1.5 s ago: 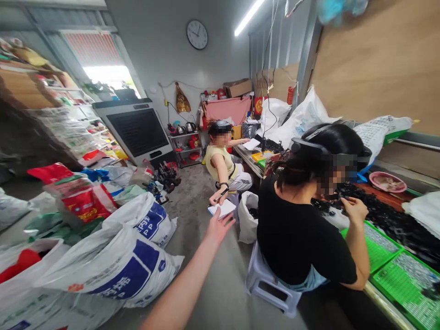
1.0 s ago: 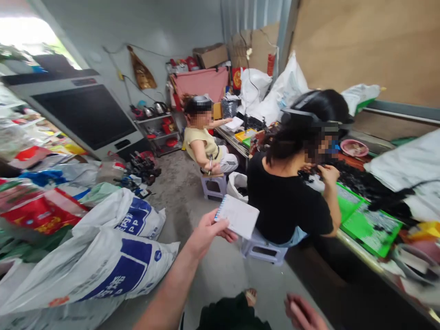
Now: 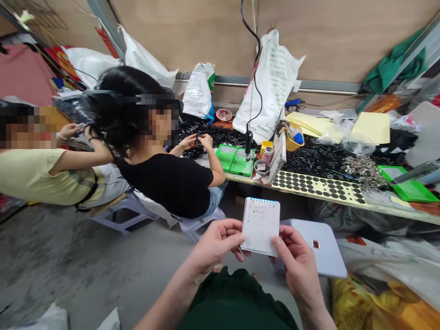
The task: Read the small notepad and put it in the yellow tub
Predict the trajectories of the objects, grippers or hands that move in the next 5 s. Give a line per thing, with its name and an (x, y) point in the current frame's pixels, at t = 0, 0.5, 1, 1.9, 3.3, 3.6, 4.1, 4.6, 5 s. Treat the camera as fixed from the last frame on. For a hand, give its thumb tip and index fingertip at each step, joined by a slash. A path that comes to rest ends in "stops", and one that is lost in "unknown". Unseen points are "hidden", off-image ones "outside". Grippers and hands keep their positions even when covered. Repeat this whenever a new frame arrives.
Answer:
small spiral notepad: (261, 226) (316, 230) (375, 217) (355, 122) (370, 106) (377, 104) (378, 105) (374, 106) (370, 106)
left hand: (252, 238)/(250, 234) (291, 241)/(284, 238) (333, 234)/(319, 234) (329, 155)/(321, 162) (348, 140)/(344, 146) (354, 138)/(349, 144) (354, 137)/(348, 143) (350, 137)/(345, 144) (348, 137)/(343, 143)
right hand: (273, 237)/(272, 231) (306, 240)/(303, 235) (339, 237)/(333, 234) (335, 160)/(331, 163) (352, 138)/(347, 143) (358, 137)/(352, 141) (360, 134)/(351, 139) (357, 133)/(349, 139) (355, 132)/(347, 138)

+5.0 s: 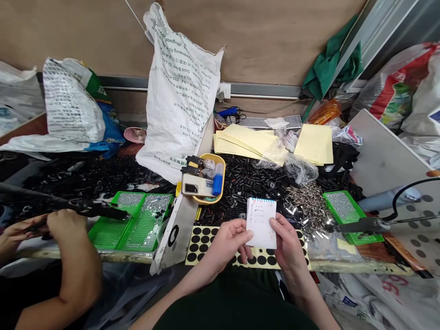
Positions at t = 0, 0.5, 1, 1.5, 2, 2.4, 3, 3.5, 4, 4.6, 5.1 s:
small spiral notepad: (261, 223) (258, 224) (253, 223) (251, 224) (249, 223) (248, 222) (250, 221) (253, 224) (258, 217) (245, 220) (242, 221)
left hand: (258, 233)/(256, 235) (254, 232)/(252, 236) (248, 230)/(248, 232) (247, 231)/(246, 234) (245, 230)/(245, 233) (244, 229)/(243, 232) (245, 228)/(243, 230) (249, 230)/(246, 231) (239, 215)/(252, 229) (232, 208)/(254, 214) (226, 208)/(245, 214)
right hand: (271, 219)/(266, 215) (267, 219)/(263, 215) (262, 218)/(258, 215) (260, 218)/(256, 216) (258, 218)/(254, 216) (256, 217)/(253, 216) (258, 219)/(256, 216) (261, 221)/(258, 218) (264, 225)/(263, 220) (262, 229)/(258, 226) (252, 228)/(249, 218)

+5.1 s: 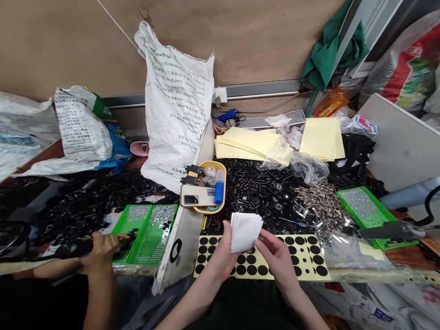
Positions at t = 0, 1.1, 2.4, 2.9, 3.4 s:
small spiral notepad: (245, 232) (235, 250) (253, 244) (252, 245) (247, 240)
left hand: (227, 219)/(248, 222) (223, 210)/(247, 224) (239, 214)/(263, 233) (244, 216)/(266, 229) (238, 218)/(253, 225)
right hand: (256, 240)/(253, 228) (257, 252)/(254, 254) (266, 262)/(272, 272) (286, 242)/(273, 236) (246, 264)/(250, 238)

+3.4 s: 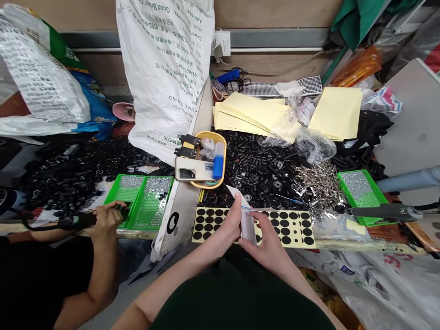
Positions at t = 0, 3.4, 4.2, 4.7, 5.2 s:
small spiral notepad: (245, 216) (213, 149) stops
yellow sheet of black round stickers: (256, 228) (256, 228) (256, 228) (256, 228) (250, 219)
left hand: (238, 194)/(252, 201) (216, 251)/(217, 243) unknown
right hand: (244, 238)/(249, 214) (223, 155)/(223, 162) (218, 149)/(220, 147) (262, 239)/(271, 247) (297, 221)/(301, 222)

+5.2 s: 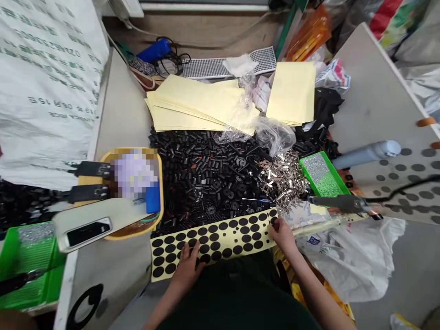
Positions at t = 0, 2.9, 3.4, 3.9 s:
yellow sheet of black round stickers: (217, 243) hidden hidden (212, 115)

